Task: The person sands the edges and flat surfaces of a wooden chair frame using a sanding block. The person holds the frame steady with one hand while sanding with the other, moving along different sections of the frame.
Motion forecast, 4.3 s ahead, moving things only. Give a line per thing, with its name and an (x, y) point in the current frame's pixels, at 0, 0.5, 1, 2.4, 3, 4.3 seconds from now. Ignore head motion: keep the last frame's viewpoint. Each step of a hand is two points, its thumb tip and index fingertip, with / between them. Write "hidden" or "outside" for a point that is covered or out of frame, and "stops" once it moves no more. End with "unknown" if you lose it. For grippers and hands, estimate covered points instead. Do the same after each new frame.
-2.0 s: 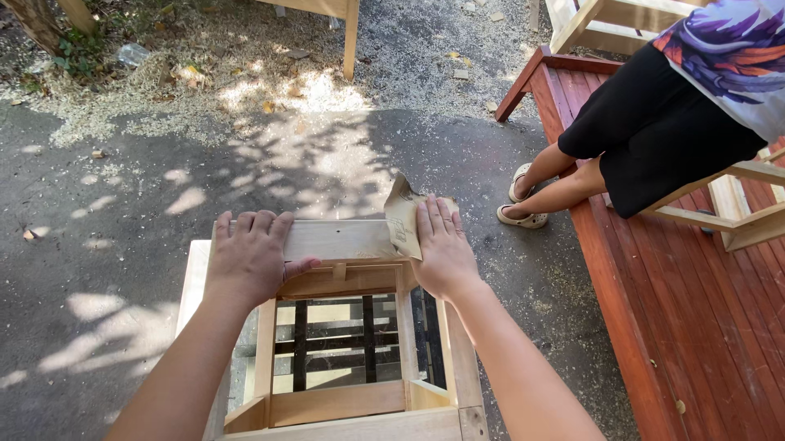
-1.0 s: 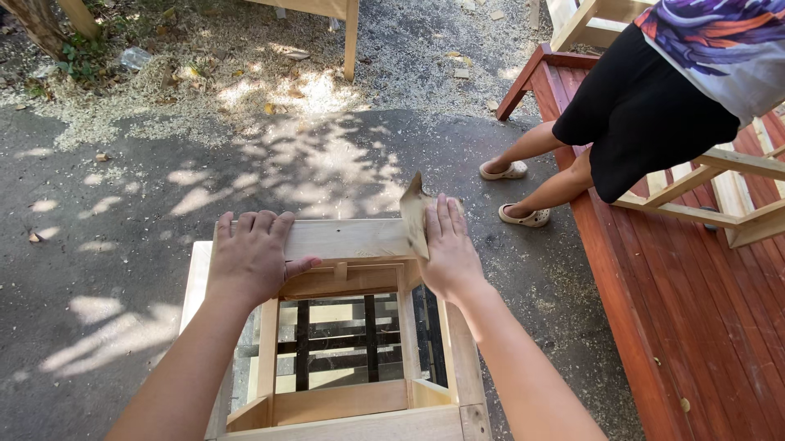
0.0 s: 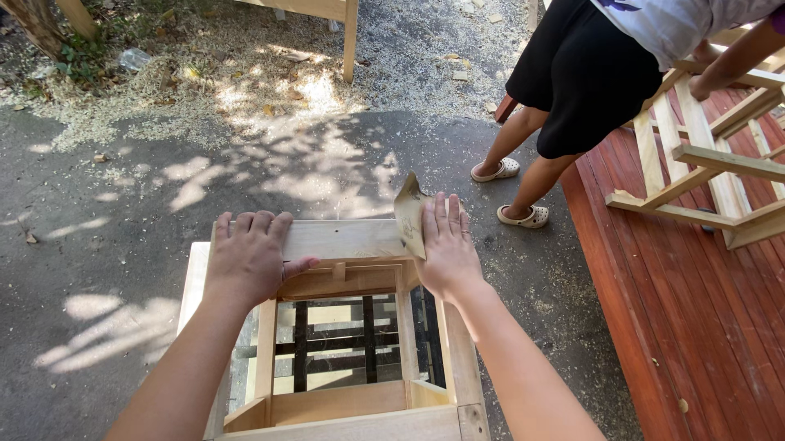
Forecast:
tan sandpaper sheet: (422, 218) (419, 217) (419, 213) (425, 263) (420, 248) (410, 242)
right hand: (414, 242)/(434, 204) (409, 241)/(428, 204) (416, 235)/(429, 195) (425, 287)/(438, 240) (420, 269)/(434, 222) (412, 269)/(425, 222)

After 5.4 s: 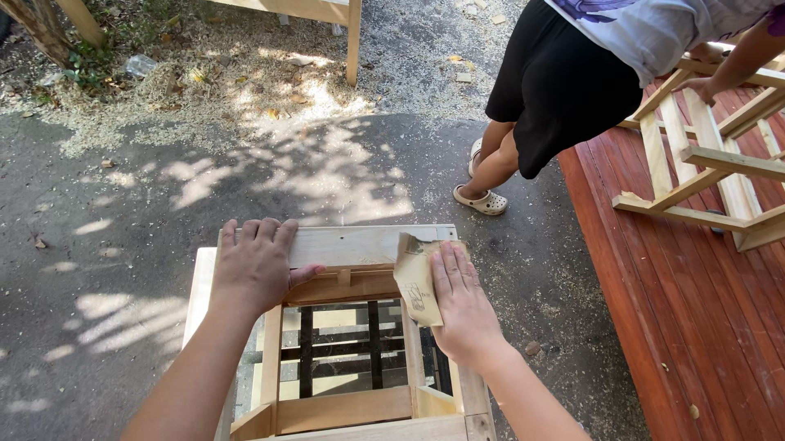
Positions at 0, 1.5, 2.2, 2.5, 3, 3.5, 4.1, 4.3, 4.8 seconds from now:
tan sandpaper sheet: (427, 278) (428, 281) (428, 238) (438, 281) (440, 280) (431, 278) (402, 255) (390, 253) (393, 278)
right hand: (427, 299)/(439, 249) (427, 304)/(438, 253) (425, 262)/(438, 216) (439, 305)/(445, 254) (441, 308)/(446, 257) (425, 300)/(441, 249) (401, 277)/(410, 224) (398, 279)/(401, 224) (408, 288)/(400, 241)

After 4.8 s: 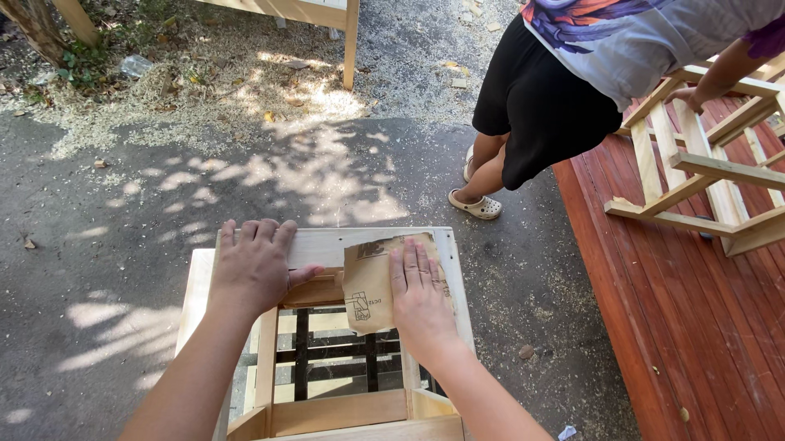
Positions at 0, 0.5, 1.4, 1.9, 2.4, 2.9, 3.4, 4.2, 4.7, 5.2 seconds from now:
tan sandpaper sheet: (390, 281) (385, 264) (381, 252) (371, 271) (370, 260) (369, 247) (383, 267) (406, 268) (424, 277) (427, 276)
right hand: (405, 290)/(398, 243) (399, 272)/(397, 229) (400, 271)/(403, 231) (387, 273)/(386, 229) (388, 273)/(386, 227) (388, 266)/(389, 222) (397, 272)/(395, 227) (432, 289)/(426, 238) (431, 309)/(441, 255) (416, 302)/(437, 257)

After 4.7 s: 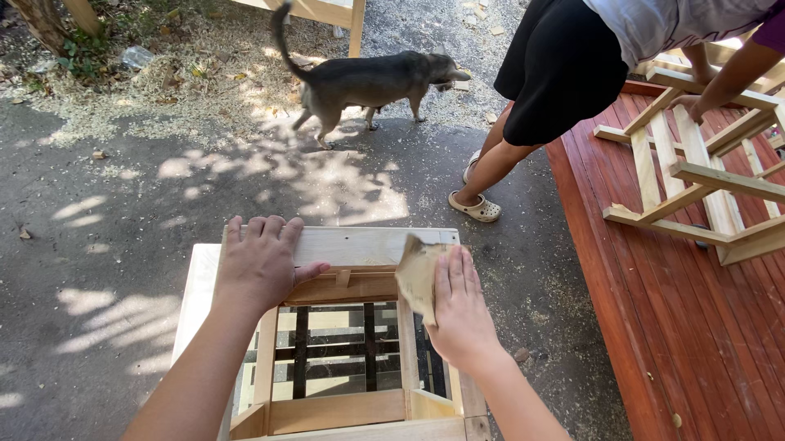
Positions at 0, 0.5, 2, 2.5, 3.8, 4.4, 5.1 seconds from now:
tan sandpaper sheet: (428, 277) (432, 276) (435, 241) (436, 258) (435, 281) (432, 257) (431, 247)
right hand: (434, 309)/(446, 255) (421, 301)/(442, 257) (433, 272)/(453, 230) (429, 280)/(449, 234) (439, 299)/(448, 250) (442, 294)/(448, 246) (443, 288)/(451, 243)

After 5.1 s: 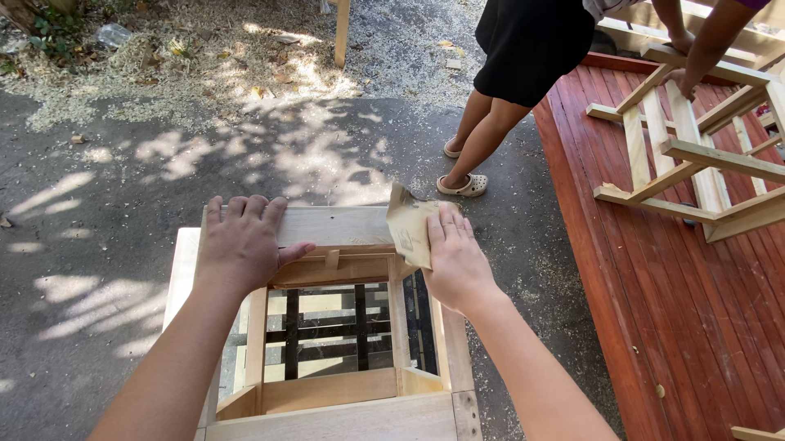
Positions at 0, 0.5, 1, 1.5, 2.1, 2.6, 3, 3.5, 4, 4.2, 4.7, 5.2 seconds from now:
tan sandpaper sheet: (420, 227) (425, 258) (424, 263) (411, 247) (411, 246) (424, 264) (427, 258) (425, 253) (405, 233) (402, 267) (396, 257) (379, 235)
right hand: (432, 267)/(440, 222) (429, 282)/(437, 236) (431, 283)/(433, 237) (424, 273)/(423, 229) (426, 276)/(422, 230) (434, 281)/(433, 235) (428, 278)/(437, 234) (436, 276)/(439, 233) (418, 273)/(420, 225) (424, 282)/(412, 234) (415, 265)/(407, 222) (405, 261)/(393, 219)

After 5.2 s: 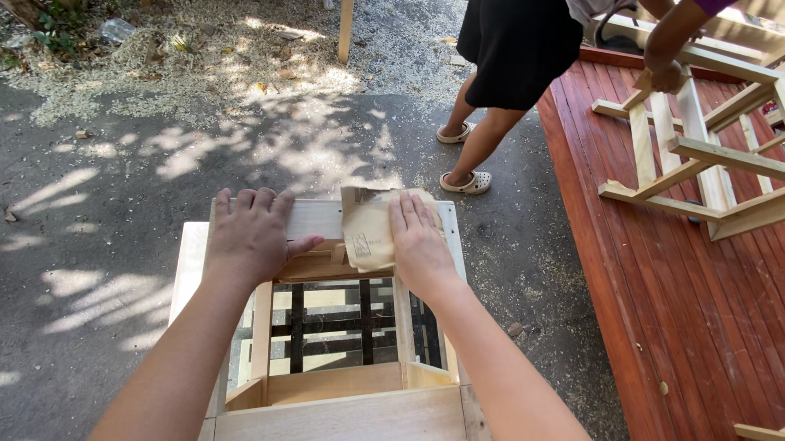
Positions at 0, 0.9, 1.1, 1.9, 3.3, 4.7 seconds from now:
tan sandpaper sheet: (386, 228) (369, 243) (370, 237) (372, 248) (381, 218) (380, 256)
right hand: (413, 254)/(401, 212) (392, 257)/(378, 214) (386, 249)/(378, 204) (387, 254)/(375, 210) (397, 242)/(394, 198) (393, 265)/(383, 220)

